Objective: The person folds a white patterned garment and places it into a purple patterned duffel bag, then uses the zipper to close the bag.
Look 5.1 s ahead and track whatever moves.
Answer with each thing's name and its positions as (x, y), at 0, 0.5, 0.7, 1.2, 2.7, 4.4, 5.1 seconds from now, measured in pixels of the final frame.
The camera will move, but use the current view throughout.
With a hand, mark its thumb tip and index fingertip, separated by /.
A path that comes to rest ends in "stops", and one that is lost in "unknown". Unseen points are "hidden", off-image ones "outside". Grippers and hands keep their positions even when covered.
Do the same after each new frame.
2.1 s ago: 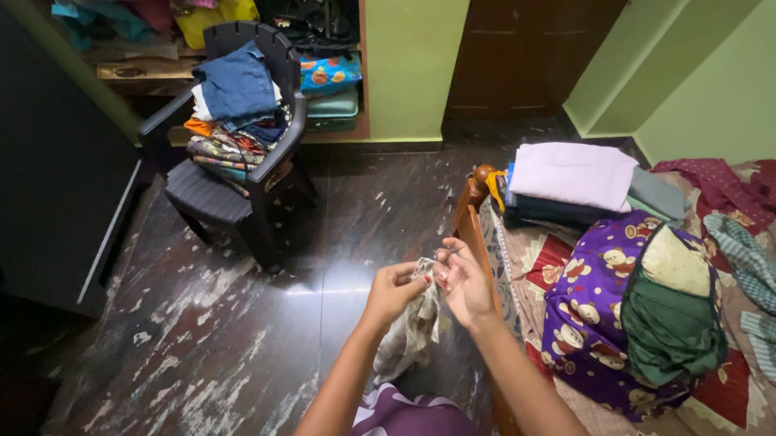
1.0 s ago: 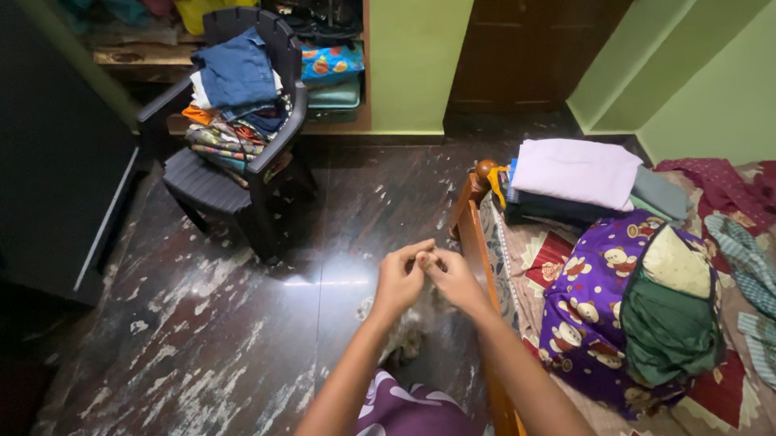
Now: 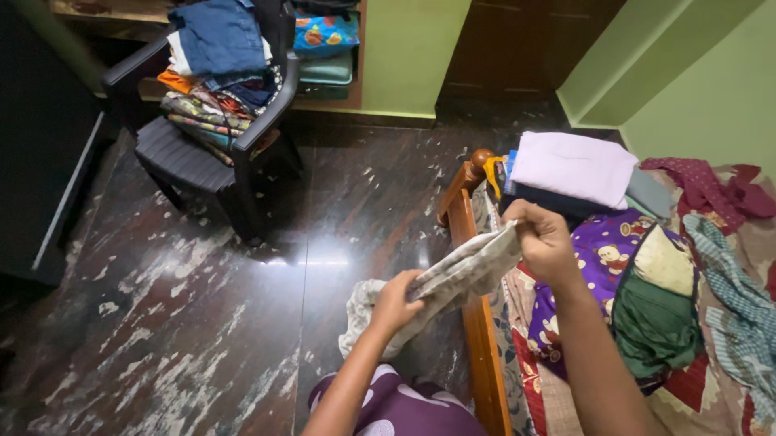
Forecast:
white patterned garment: (439, 285) (490, 254) (489, 249) (425, 286) (467, 199) outside (650, 255)
left hand: (422, 299)/(422, 272) (416, 262)/(418, 256) (428, 245)/(431, 239) (442, 250)/(449, 238) (397, 69)/(393, 73) unknown
right hand: (519, 229)/(506, 232) (606, 188)/(591, 195) (602, 200)/(590, 192) (482, 249)/(472, 241) (625, 231)/(626, 231) outside outside

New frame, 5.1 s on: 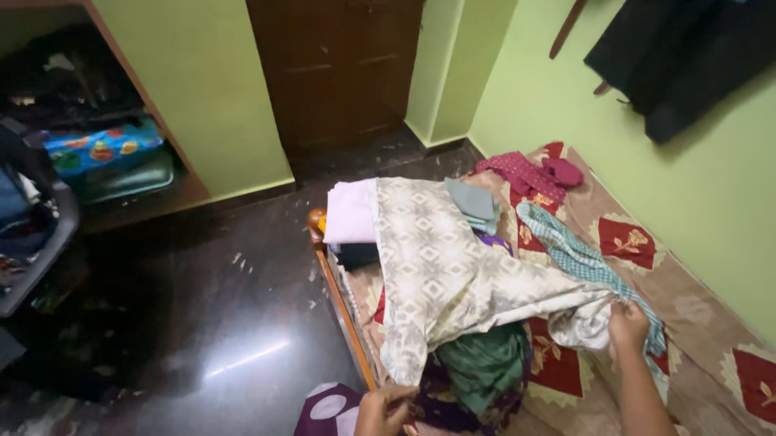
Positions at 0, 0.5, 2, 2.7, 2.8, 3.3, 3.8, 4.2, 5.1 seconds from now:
white patterned garment: (451, 272) (451, 293) (461, 270) (420, 271) (419, 276) (426, 275) (424, 266) (416, 266) (417, 266)
left hand: (405, 399)/(414, 385) (413, 397)/(407, 390) (441, 213)/(437, 209) (430, 303)/(415, 297) (436, 300)/(416, 299) (419, 283)/(423, 288) (381, 192)/(383, 198) (384, 212)/(361, 205) (412, 317)/(405, 295)
right hand: (612, 292)/(612, 294) (619, 304)/(620, 297) (583, 258)/(579, 256) (469, 293)/(475, 273) (469, 287)/(474, 261) (487, 269)/(495, 256) (453, 305)/(468, 278) (425, 330)/(438, 301) (432, 314)/(431, 294)

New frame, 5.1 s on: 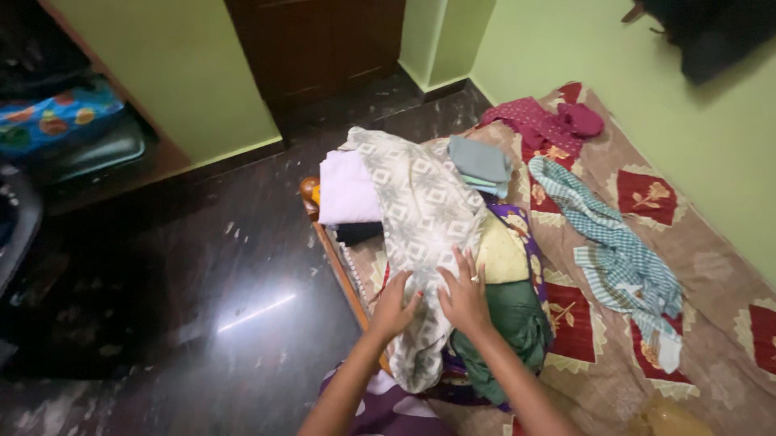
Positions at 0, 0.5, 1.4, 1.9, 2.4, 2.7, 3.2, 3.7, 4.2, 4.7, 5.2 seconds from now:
white patterned garment: (422, 236) (422, 244) (400, 185) (410, 184) (428, 213) (420, 224) (418, 216) (409, 219) (415, 233) (418, 240) (433, 257)
left hand: (419, 292)/(410, 268) (409, 225)/(391, 194) (401, 209)/(383, 173) (403, 109)/(399, 99) (408, 215)/(419, 205) (401, 226)/(407, 219) (405, 243)/(413, 224) (407, 264)/(395, 239) (414, 290)/(403, 279) (417, 313)/(416, 308) (456, 326)/(449, 315)
right hand: (441, 289)/(439, 268) (423, 212)/(425, 200) (381, 138)/(381, 139) (417, 108)/(429, 79) (485, 183)/(463, 191) (440, 212)/(454, 200) (441, 201)/(453, 198) (438, 182)/(443, 174) (449, 271)/(459, 277) (455, 277)/(475, 259) (478, 293)/(487, 263)

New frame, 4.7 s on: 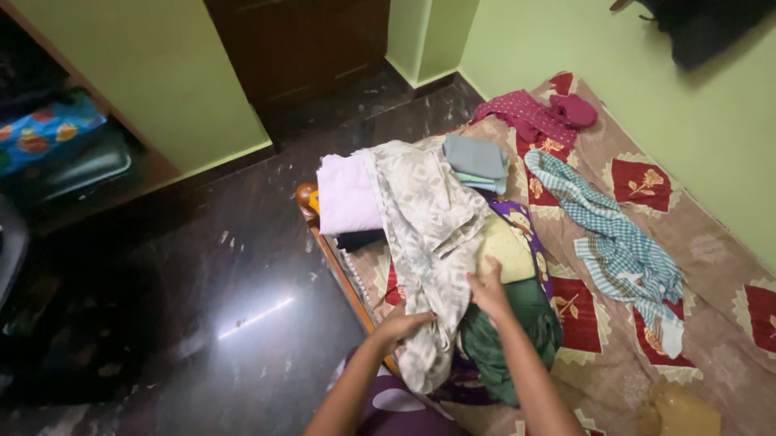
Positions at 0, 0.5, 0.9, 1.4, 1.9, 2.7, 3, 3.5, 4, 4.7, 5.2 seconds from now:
white patterned garment: (428, 242) (448, 262) (467, 290) (447, 240) (434, 219) (458, 244) (472, 260) (476, 259) (488, 284) (467, 263) (474, 266)
left hand: (432, 317)/(430, 311) (476, 331)/(467, 319) (508, 431)/(496, 401) (446, 299)/(437, 278) (439, 250)/(413, 224) (480, 309)/(457, 282) (492, 333)/(459, 298) (504, 313)/(489, 268) (469, 316)/(481, 319) (489, 325)/(461, 266) (487, 354)/(480, 295)
right hand: (467, 279)/(486, 259) (496, 297)/(504, 266) (540, 381)/(528, 362) (523, 292)/(505, 277) (457, 243)/(456, 216) (545, 270)/(551, 266) (557, 297)/(580, 290) (551, 294)/(556, 290) (567, 276)/(587, 259) (471, 259)/(466, 234) (543, 275)/(546, 269)

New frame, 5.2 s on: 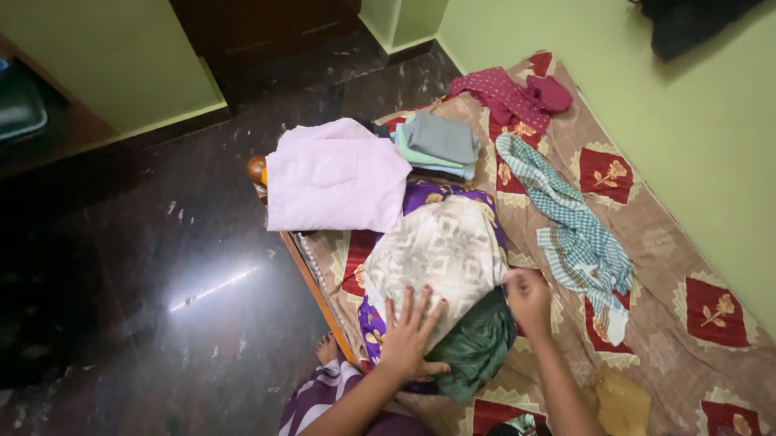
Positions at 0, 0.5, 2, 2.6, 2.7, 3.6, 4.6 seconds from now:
white patterned garment: (434, 264) (439, 265) (403, 181) (337, 149) (340, 146) (332, 138) (327, 146)
left hand: (441, 362)/(437, 298) (392, 326)/(427, 292) (347, 209)/(337, 176) (342, 220)/(344, 172) (344, 225)/(342, 172) (327, 171)/(338, 145) (339, 222)/(336, 169)
right hand: (506, 276)/(510, 270) (506, 267)/(503, 259) (449, 193)/(452, 192) (368, 204)/(363, 168) (366, 203)/(361, 169) (360, 193)/(368, 151) (383, 197)/(357, 171)

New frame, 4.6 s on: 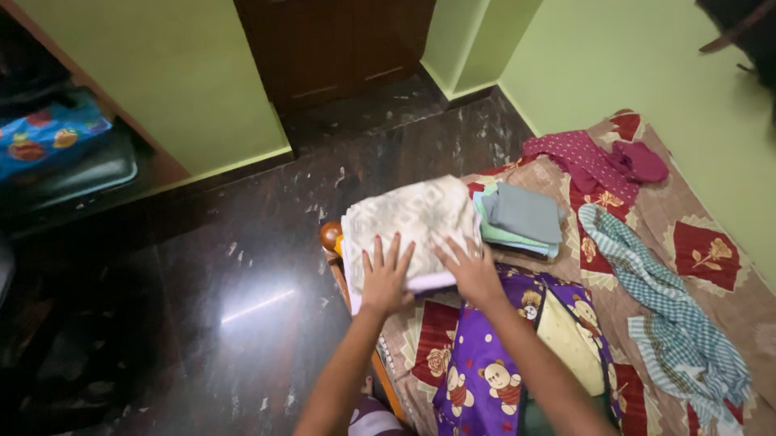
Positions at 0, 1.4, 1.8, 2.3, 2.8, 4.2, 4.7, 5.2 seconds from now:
white patterned garment: (412, 228) (412, 230) (412, 237) (420, 249) stops
purple patterned duffel bag: (515, 357) (515, 357) (515, 357) (503, 371) (494, 352) (508, 359) (514, 365) (518, 383)
dark green garment: (552, 418) (552, 418) (552, 418) (552, 418) (545, 429) (544, 412) outside outside
left hand: (411, 297)/(413, 243) (398, 292)/(400, 275) (411, 290)/(395, 258) (481, 393)/(476, 357) outside (480, 408)/(455, 394) (503, 414)/(499, 412) outside
right hand: (460, 273)/(435, 245) (471, 257)/(470, 244) (478, 283)/(484, 260) (577, 389)/(593, 379) outside outside/(529, 425) outside/(525, 420) outside/(582, 419)

